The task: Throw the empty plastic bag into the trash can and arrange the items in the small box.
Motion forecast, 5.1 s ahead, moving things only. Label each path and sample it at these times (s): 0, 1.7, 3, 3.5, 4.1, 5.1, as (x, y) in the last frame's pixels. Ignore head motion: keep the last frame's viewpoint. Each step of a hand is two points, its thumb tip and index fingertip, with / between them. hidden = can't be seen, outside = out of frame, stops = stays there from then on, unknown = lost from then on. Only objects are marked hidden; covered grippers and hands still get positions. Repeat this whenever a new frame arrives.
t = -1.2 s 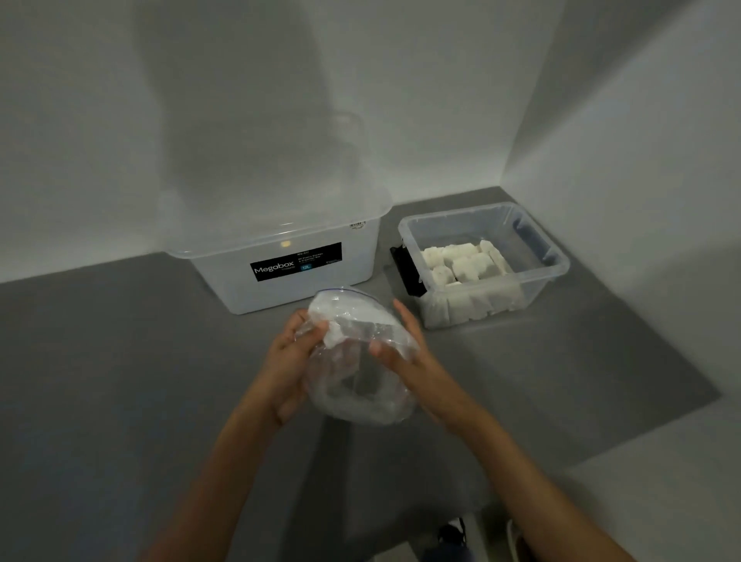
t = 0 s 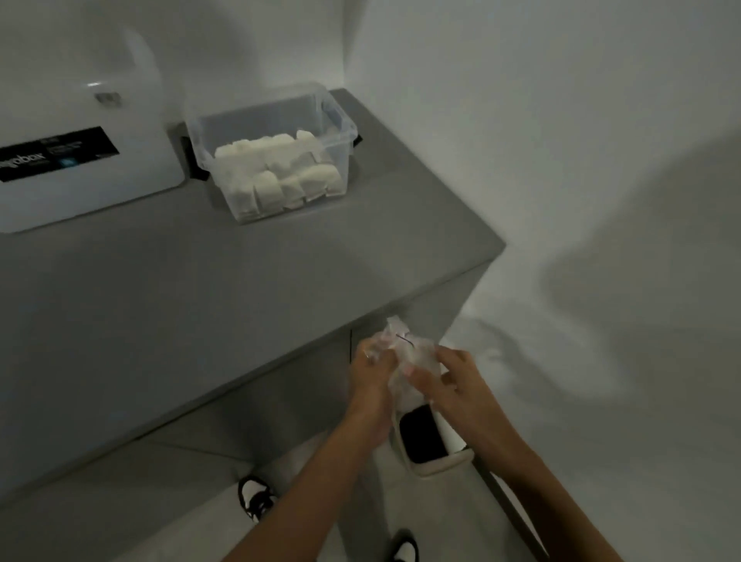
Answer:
clear plastic bag: (404, 357) (424, 429) hidden hidden hidden hidden
small clear box of white items: (274, 154) hidden (277, 152) (282, 160) (272, 141) (258, 113)
left hand: (398, 343)/(402, 340) (422, 435)/(418, 416) (261, 154)/(262, 121) (257, 157)/(259, 136) (238, 130)/(242, 127) (224, 100)/(228, 89)
right hand: (405, 366)/(408, 346) (421, 447)/(428, 437) (360, 143)/(342, 119) (310, 148)/(297, 142) (301, 114)/(294, 115) (286, 85)/(271, 79)

